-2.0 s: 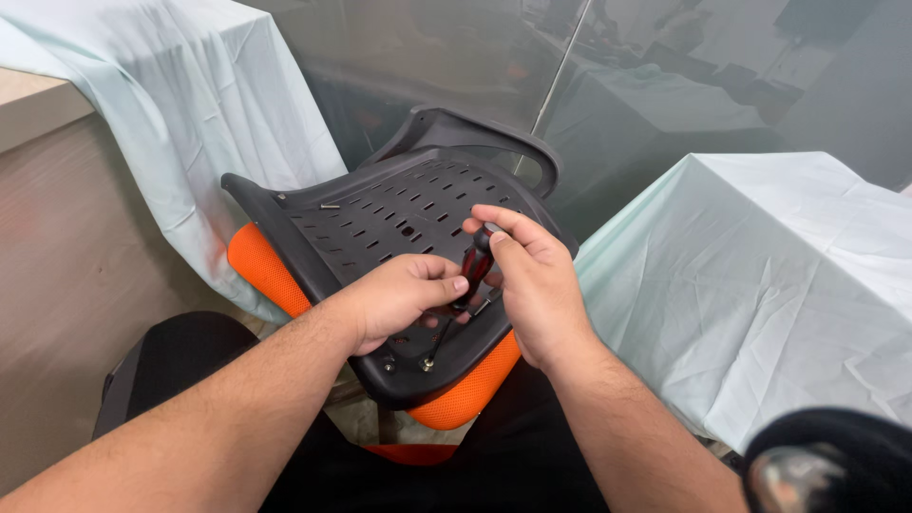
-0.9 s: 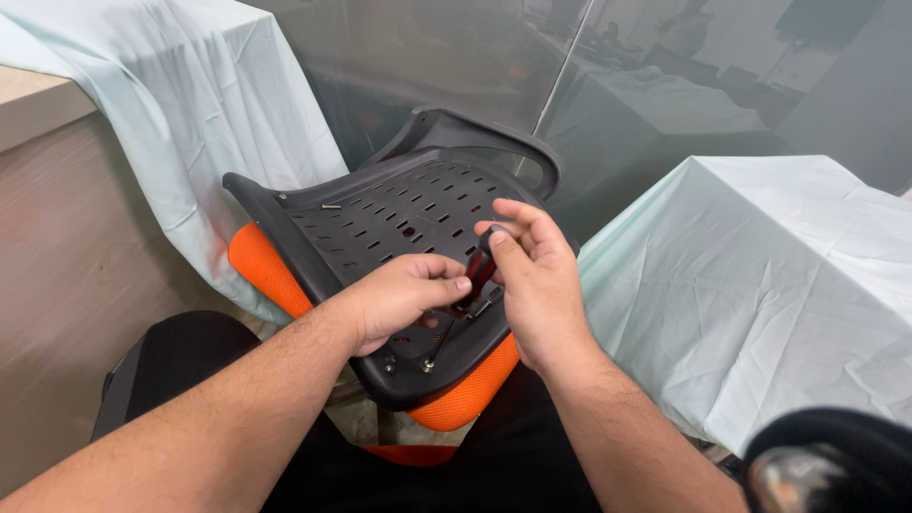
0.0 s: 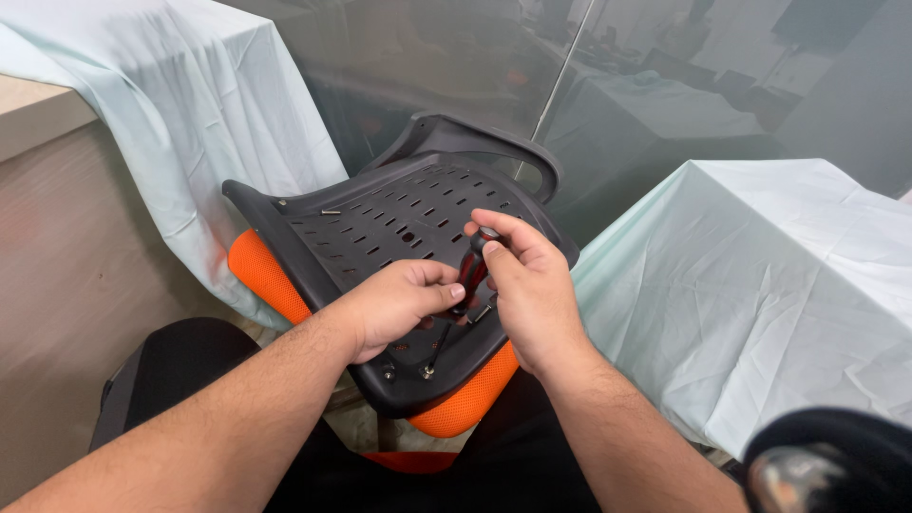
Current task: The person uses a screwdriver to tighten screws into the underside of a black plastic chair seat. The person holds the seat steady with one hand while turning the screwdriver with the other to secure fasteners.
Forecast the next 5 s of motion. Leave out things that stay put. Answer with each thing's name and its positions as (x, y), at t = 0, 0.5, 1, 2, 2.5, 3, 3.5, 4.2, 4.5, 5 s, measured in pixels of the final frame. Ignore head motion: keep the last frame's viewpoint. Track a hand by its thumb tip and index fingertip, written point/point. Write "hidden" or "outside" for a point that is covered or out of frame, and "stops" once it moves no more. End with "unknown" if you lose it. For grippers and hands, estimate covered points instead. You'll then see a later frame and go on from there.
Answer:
left hand: (463, 290)/(474, 294) (466, 292)/(473, 294) (467, 303)/(463, 295) (465, 282)/(476, 291) (467, 302)/(469, 291) (467, 301)/(473, 291) (466, 294)/(478, 301) (475, 308)/(463, 290) stops
right hand: (490, 245)/(474, 218) (485, 241)/(470, 217) (476, 242)/(466, 223) (483, 243)/(463, 219) (481, 243)/(466, 226) (495, 243)/(490, 214) (495, 247)/(479, 221) (487, 249)/(495, 211) (480, 249)/(478, 220) (489, 241)/(475, 218)

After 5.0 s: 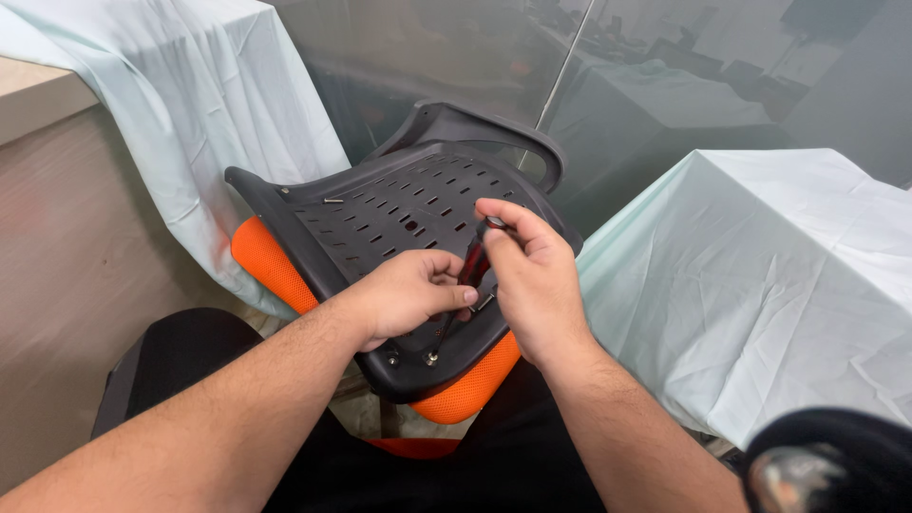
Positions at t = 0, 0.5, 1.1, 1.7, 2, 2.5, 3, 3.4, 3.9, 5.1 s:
red and black screwdriver: (472, 268) (472, 279) (475, 279) (481, 270) (488, 265) (504, 265) (506, 274) (507, 272) (513, 265) (516, 251)
left hand: (475, 294)/(477, 288) (424, 372)/(416, 352) (411, 355)/(418, 348) (415, 353)/(418, 341) (455, 345)/(447, 311) (417, 283)/(400, 279) (454, 274)/(469, 274) (451, 299)/(443, 280) (465, 285)/(484, 260) (470, 289)/(437, 277)
right hand: (492, 231)/(477, 208) (482, 246)/(476, 218) (489, 249)/(489, 211) (475, 266)/(492, 207) (480, 274)/(493, 217) (491, 274)/(510, 223) (494, 292)/(488, 250) (493, 289)/(484, 252) (499, 282)/(490, 249) (501, 265)/(501, 230)

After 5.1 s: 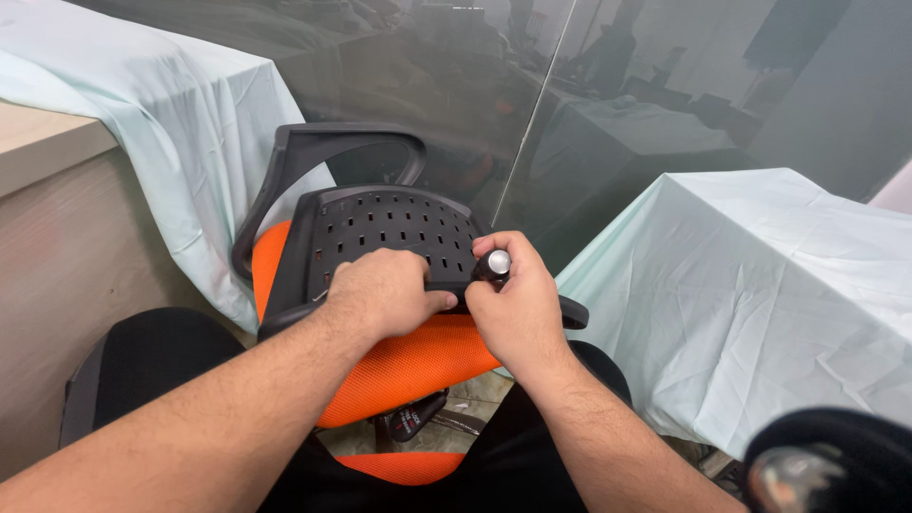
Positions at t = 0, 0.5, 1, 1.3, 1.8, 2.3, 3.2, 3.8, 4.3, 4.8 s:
red and black screwdriver: (492, 269) (503, 260) (483, 265) (465, 267) (453, 278) (449, 282) (457, 282) (461, 282) (476, 278) (484, 244)
black and orange chair seat: (399, 256) (406, 269) (401, 275) stops
left hand: (452, 307)/(421, 298) (440, 330)/(403, 331) (399, 359)/(399, 363) (403, 379)/(408, 369) (381, 347)/(366, 334) (378, 348)/(377, 342) (414, 350)/(411, 349) (427, 351)/(434, 339) (433, 353)/(447, 340) (433, 348)/(436, 346)
right hand: (479, 283)/(477, 251) (492, 270)/(493, 234) (469, 277)/(468, 243) (452, 279)/(450, 245) (445, 288)/(448, 260) (440, 294)/(440, 265) (457, 282)/(463, 254) (468, 277)/(475, 251) (485, 254)/(492, 231) (489, 211)/(507, 174)

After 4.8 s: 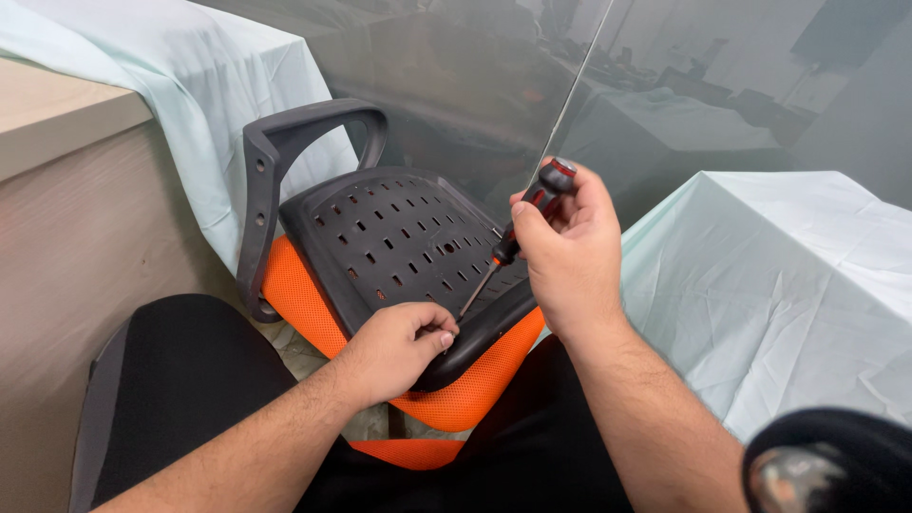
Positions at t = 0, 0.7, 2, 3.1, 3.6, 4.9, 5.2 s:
red and black screwdriver: (513, 237) (505, 241) (504, 242) (483, 248) (482, 243) stops
silver screw: (455, 326) (447, 322) (449, 344) stops
left hand: (452, 338)/(455, 336) (458, 333)/(448, 335) (452, 339)/(453, 335) (484, 304)/(470, 276) (484, 247)/(475, 238) (486, 247)/(476, 244) (491, 248)/(475, 245)
right hand: (521, 203)/(542, 165) (512, 212)/(541, 157) (504, 208)/(531, 153) (478, 207)/(480, 169) (504, 197)/(490, 161) (505, 188)/(487, 165) (491, 188)/(483, 157)

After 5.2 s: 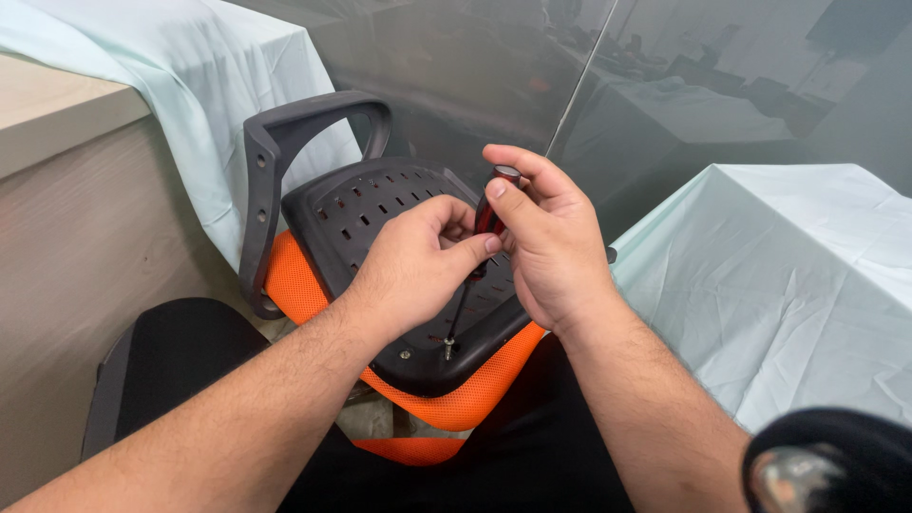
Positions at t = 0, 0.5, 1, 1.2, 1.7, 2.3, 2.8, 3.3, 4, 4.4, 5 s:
right hand: (494, 180)/(486, 147) (513, 188)/(496, 159) (500, 188)/(492, 154) (514, 189)/(496, 165) (497, 189)/(488, 161) (508, 193)/(494, 164) (495, 192)/(490, 157) (514, 194)/(495, 165) (512, 193)/(493, 173) (510, 191)/(494, 165) (520, 191)/(499, 164)

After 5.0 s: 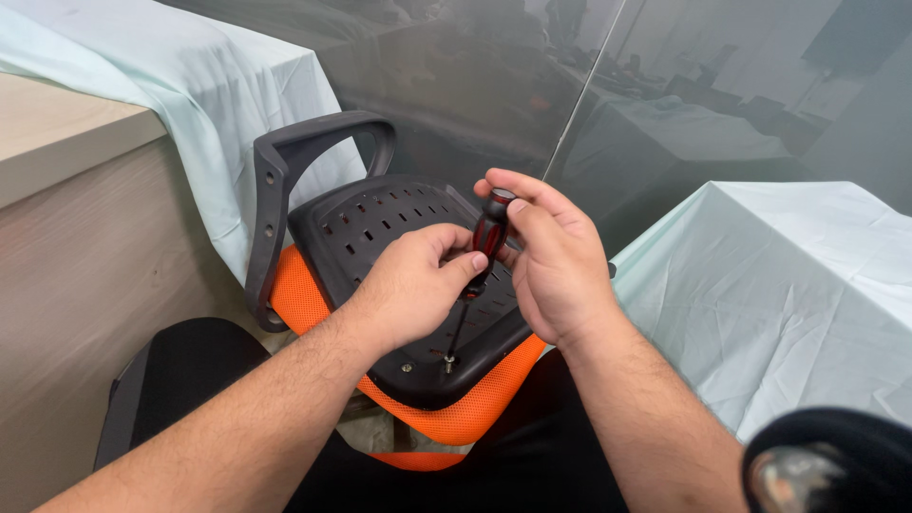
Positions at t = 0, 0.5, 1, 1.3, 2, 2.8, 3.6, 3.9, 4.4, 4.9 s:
left hand: (486, 259)/(484, 254) (498, 261)/(483, 248) (485, 261)/(482, 252) (492, 268)/(479, 261) (487, 271)/(478, 262) (491, 265)/(488, 256) (496, 279)/(474, 263) (493, 269)/(480, 252) (486, 273)/(473, 262) (494, 276)/(485, 268)
right hand: (516, 207)/(496, 181) (498, 206)/(490, 173) (521, 207)/(497, 183) (507, 205)/(490, 182) (503, 208)/(484, 184) (509, 212)/(492, 175) (493, 209)/(484, 178) (494, 210)/(487, 177) (489, 213)/(481, 187) (499, 214)/(481, 188)

